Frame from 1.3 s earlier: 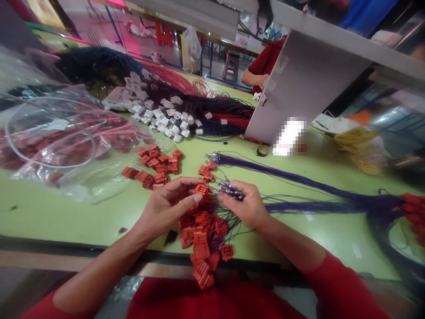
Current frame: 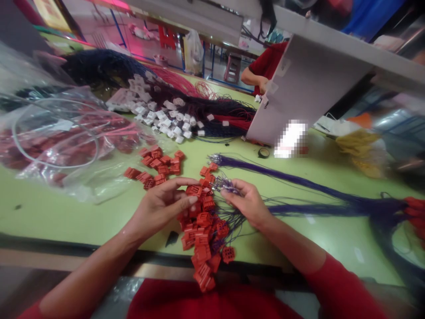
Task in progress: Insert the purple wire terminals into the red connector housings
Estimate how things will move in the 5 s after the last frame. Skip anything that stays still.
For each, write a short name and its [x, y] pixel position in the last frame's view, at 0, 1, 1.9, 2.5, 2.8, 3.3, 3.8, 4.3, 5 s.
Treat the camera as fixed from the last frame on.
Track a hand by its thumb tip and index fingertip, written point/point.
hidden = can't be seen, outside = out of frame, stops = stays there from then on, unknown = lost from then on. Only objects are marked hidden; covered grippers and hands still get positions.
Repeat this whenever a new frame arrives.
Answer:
bundle of purple wires with metal terminals: [228, 187] [231, 188] [233, 189] [237, 192] [235, 191] [227, 191] [232, 189] [234, 189] [249, 181]
red connector housing: [194, 191] [200, 195] [209, 199] [208, 198] [207, 198] [207, 203] [207, 203] [207, 203] hidden
red connector housing: hidden [161, 189] [161, 189] [161, 189] [161, 189] [161, 189] [160, 193] [189, 197] [210, 188]
left hand: [199, 199]/[199, 185] [215, 195]/[212, 199] [214, 202]/[213, 193] [212, 204]/[213, 192] [210, 203]/[215, 193] [204, 208]/[204, 189] [168, 194]/[167, 194] [191, 178]/[189, 188] [222, 188]/[226, 191]
right hand: [219, 192]/[224, 194] [220, 195]/[231, 199] [223, 195]/[230, 199] [226, 200]/[227, 200] [225, 202]/[227, 201] [219, 197]/[224, 199] [218, 196]/[224, 198] [219, 194]/[223, 197] [234, 178]/[235, 186]

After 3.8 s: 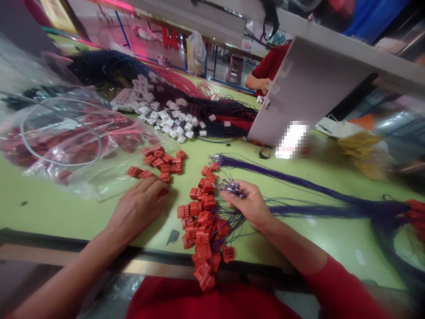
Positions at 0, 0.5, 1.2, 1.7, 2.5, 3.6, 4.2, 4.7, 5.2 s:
bundle of purple wires with metal terminals: [232, 189] [234, 189] [249, 181] [245, 183] [239, 191] [232, 197] [239, 184] [234, 185] [229, 186]
red connector housing: [162, 191] [190, 196] [211, 187] [213, 191] [216, 197] [211, 201] hidden hidden hidden
left hand: [170, 193]/[169, 193] [192, 178]/[191, 187] [223, 188]/[227, 191] [228, 198]/[230, 192] [217, 203]/[214, 191] [213, 201]/[220, 196] [199, 191]/[197, 178] [178, 179]/[190, 174] [194, 181]/[190, 181]
right hand: [219, 195]/[225, 198] [220, 194]/[224, 196] [235, 178]/[235, 186] [231, 182]/[239, 191] [225, 193]/[231, 199] [222, 202]/[228, 204] [227, 189]/[227, 191] [227, 186]/[225, 193] [223, 189]/[224, 201]

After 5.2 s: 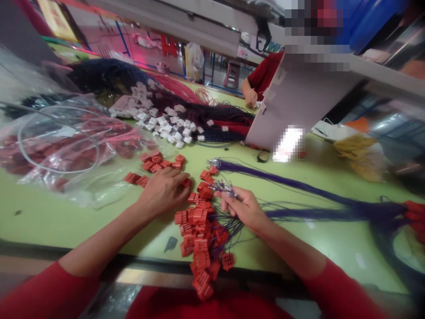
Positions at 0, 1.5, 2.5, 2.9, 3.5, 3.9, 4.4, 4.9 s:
bundle of purple wires with metal terminals: [227, 191] [229, 188] [225, 196] [223, 202] [227, 190] [229, 189] [232, 191] [235, 195]
red connector housing: [187, 183] [206, 205] [203, 200] [207, 204] hidden hidden hidden hidden
red connector housing: hidden hidden hidden hidden hidden [165, 185] [198, 199] [205, 203]
left hand: [193, 186]/[189, 186] [209, 212]/[216, 202] [205, 204]/[209, 195] [212, 209]/[211, 199] [166, 188]/[171, 187] [179, 187]/[179, 183] [205, 206]/[204, 191] [207, 210]/[211, 198]
right hand: [221, 194]/[223, 206] [218, 193]/[225, 195] [220, 200]/[225, 203] [215, 204]/[220, 207] [216, 192]/[218, 204] [217, 195]/[226, 196] [221, 198]/[231, 200] [222, 203]/[231, 205]

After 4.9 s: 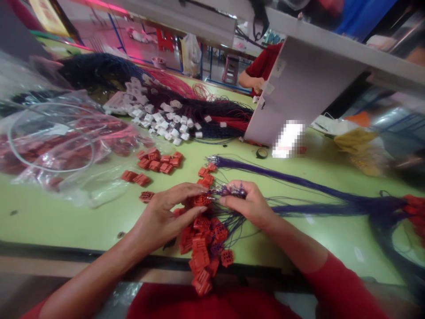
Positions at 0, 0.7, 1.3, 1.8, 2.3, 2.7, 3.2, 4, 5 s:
red connector housing: [202, 200] [213, 207] [213, 207] [213, 207] [213, 207] [213, 207] [213, 207] hidden hidden
red connector housing: [147, 197] [147, 197] [172, 191] [183, 193] [193, 200] [196, 202] [197, 205] hidden hidden
red connector housing: [128, 176] [128, 176] [128, 176] [128, 176] [128, 176] [128, 176] [128, 176] [128, 175] [187, 175]
left hand: [204, 207]/[209, 195] [193, 209]/[194, 191] [174, 193]/[173, 184] [190, 197]/[183, 183] [198, 203]/[198, 185] [199, 207]/[205, 192] [200, 210]/[208, 198] [145, 182]/[136, 176] [192, 180]/[190, 176]
right hand: [220, 200]/[229, 202] [217, 195]/[223, 197] [215, 192]/[222, 196] [212, 194]/[221, 199] [218, 192]/[227, 197] [214, 203]/[223, 203] [216, 207]/[222, 205] [213, 195]/[214, 198] [215, 190]/[222, 197]

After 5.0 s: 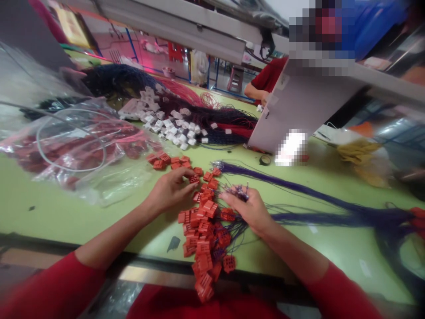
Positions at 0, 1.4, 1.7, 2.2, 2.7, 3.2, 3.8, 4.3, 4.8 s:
bundle of purple wires with metal terminals: [239, 194] [236, 210] [228, 209] [230, 192] [239, 192] [234, 194] [238, 191] [237, 199] [230, 202]
red connector housing: [194, 179] [209, 209] [205, 215] hidden hidden hidden hidden hidden hidden
red connector housing: hidden [177, 179] [177, 179] [181, 179] [187, 178] [210, 202] [209, 198] [207, 199] [211, 207]
left hand: [198, 183]/[196, 180] [205, 211]/[221, 198] [209, 219]/[222, 207] [181, 182]/[176, 180] [190, 185]/[186, 180] [210, 207]/[209, 201] [209, 204]/[209, 197] [208, 203]/[212, 195] [215, 210]/[222, 205]
right hand: [221, 194]/[227, 201] [220, 210]/[220, 209] [216, 210]/[216, 211] [223, 196]/[225, 200] [224, 196]/[231, 200] [223, 197]/[227, 201] [226, 194]/[233, 201] [227, 205]/[233, 208] [219, 207]/[225, 211]

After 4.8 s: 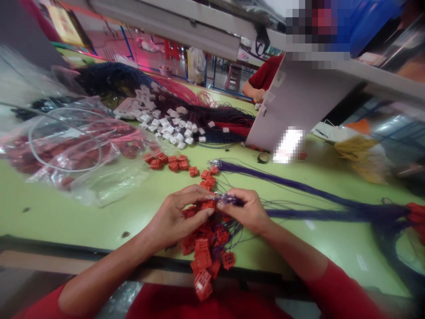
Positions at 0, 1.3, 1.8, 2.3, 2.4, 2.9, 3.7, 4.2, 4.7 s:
bundle of purple wires with metal terminals: [228, 200] [230, 195] [226, 201] [232, 188] [231, 188] [234, 189] [237, 192] [234, 195] [234, 196]
red connector housing: [194, 172] [204, 196] [208, 202] hidden hidden hidden hidden hidden hidden
red connector housing: hidden [185, 165] [185, 165] [185, 165] [185, 163] [188, 173] [198, 184] [205, 193] [205, 198]
left hand: [212, 208]/[219, 203] [201, 192]/[206, 189] [211, 203]/[215, 199] [190, 171]/[187, 164] [187, 167]/[186, 163] [194, 176]/[189, 173] [200, 189]/[198, 177] [203, 198]/[209, 188] [205, 199]/[212, 192]
right hand: [217, 205]/[223, 208] [217, 198]/[221, 204] [216, 204]/[226, 211] [222, 188]/[225, 200] [221, 188]/[225, 199] [221, 188]/[227, 195] [221, 192]/[227, 197] [218, 197]/[225, 202] [219, 198]/[225, 201]

